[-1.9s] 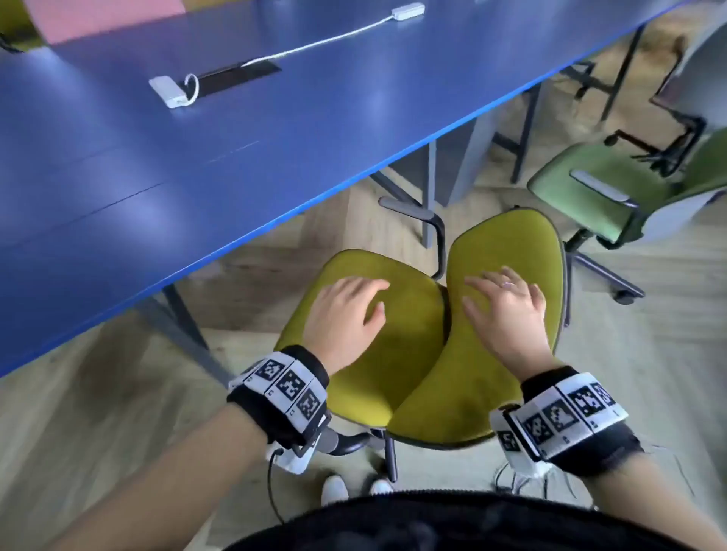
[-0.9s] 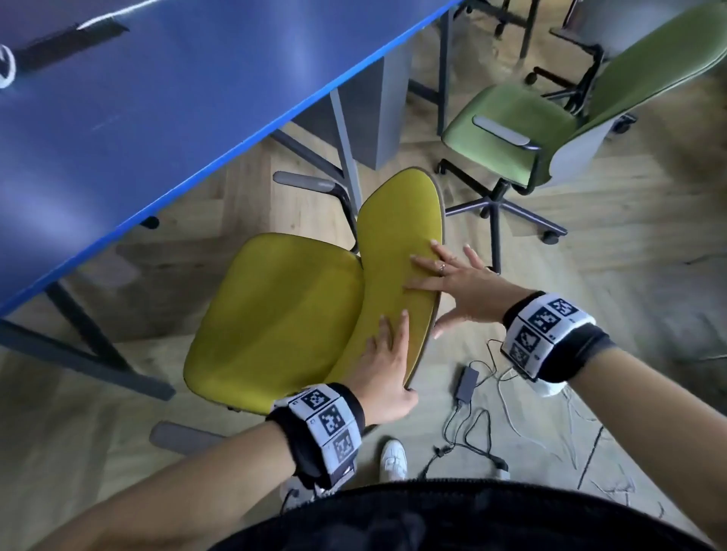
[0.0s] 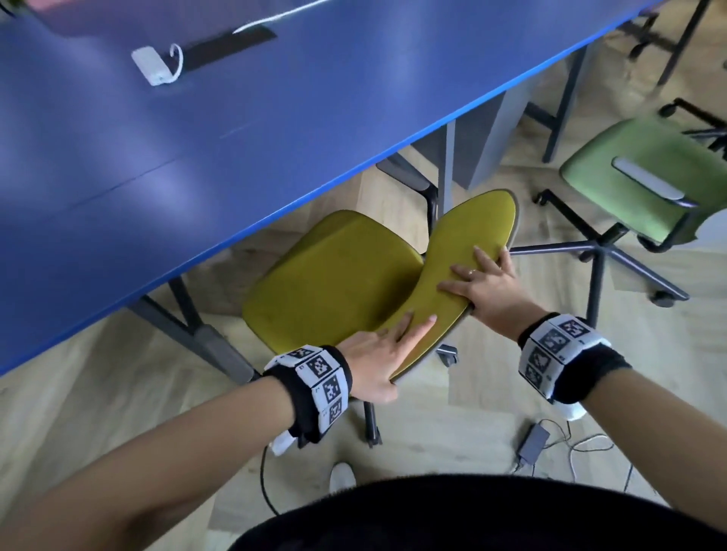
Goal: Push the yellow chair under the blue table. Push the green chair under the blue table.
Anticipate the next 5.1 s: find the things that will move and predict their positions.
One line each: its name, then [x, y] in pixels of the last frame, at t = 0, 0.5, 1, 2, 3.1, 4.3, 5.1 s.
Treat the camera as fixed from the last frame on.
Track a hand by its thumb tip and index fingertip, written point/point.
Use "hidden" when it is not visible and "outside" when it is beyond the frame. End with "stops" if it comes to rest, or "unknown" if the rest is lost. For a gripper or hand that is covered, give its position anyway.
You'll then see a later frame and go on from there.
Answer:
yellow office chair: [392, 286] [366, 245] [368, 202] [386, 164] [446, 141] hidden hidden
green office chair: [659, 182] [659, 182] [659, 182] [659, 182] [659, 182] [659, 182] [673, 192]
left hand: [393, 382]/[434, 314] [357, 313]/[374, 263] [352, 250]/[354, 209] [351, 204]/[353, 182] [619, 193]/[607, 212] outside outside
right hand: [455, 305]/[433, 277] [404, 263]/[390, 243] [379, 219]/[369, 205] [350, 195]/[348, 177] [725, 243]/[720, 251] outside outside

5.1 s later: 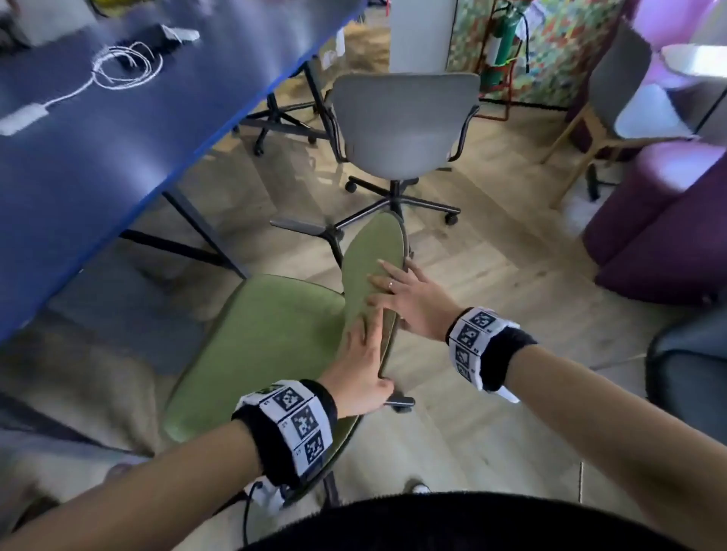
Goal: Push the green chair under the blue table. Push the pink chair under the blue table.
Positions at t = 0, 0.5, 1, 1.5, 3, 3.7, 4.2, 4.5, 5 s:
green office chair: [324, 335] [306, 331] [272, 314] [239, 300] [211, 302] [191, 275] stops
left hand: [389, 380]/[379, 304] [344, 382]/[342, 319] [249, 369]/[266, 307] [170, 351]/[200, 292] [204, 276]/[182, 273] [387, 120]/[385, 99] [426, 82]/[426, 67] [425, 61]/[423, 47] [399, 69]/[398, 54]
right hand: [405, 326]/[374, 303] [391, 315]/[370, 308] [297, 296]/[285, 286] [232, 280]/[227, 273] [393, 235]/[380, 212] [481, 133]/[481, 122] [487, 86]/[483, 78] [479, 54]/[475, 49] [440, 54]/[437, 46]

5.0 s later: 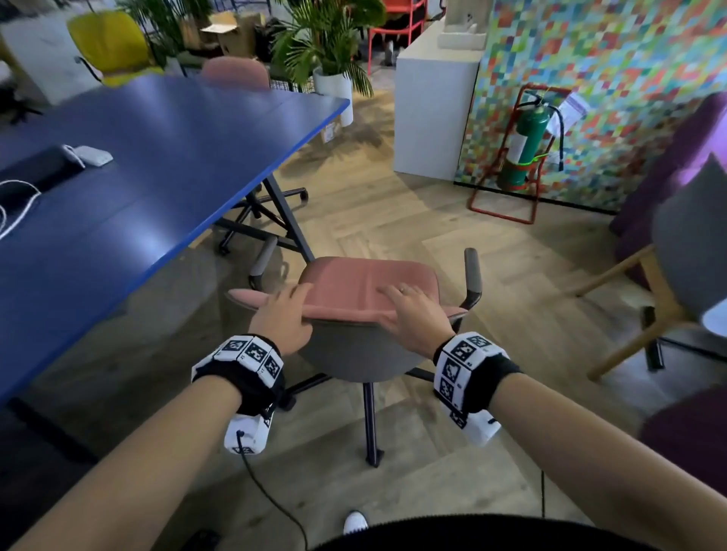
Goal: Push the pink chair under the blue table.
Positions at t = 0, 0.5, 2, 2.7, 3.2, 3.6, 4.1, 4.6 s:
pink office chair with gray back: [361, 316] [358, 316] [291, 344] [239, 304] [232, 296] [230, 289] [222, 287] [222, 283]
left hand: [303, 323]/[310, 286] [271, 315]/[295, 293] [268, 389]/[284, 339] [204, 309]/[220, 272] [203, 270]/[200, 252] [200, 255]/[187, 247] [190, 241]/[182, 244] [201, 242]/[184, 238]
right hand: [376, 312]/[377, 284] [362, 323]/[349, 305] [327, 319]/[304, 313] [260, 259]/[242, 252] [242, 235]/[227, 234] [233, 223]/[218, 224] [223, 219]/[212, 217] [234, 223]/[217, 208]

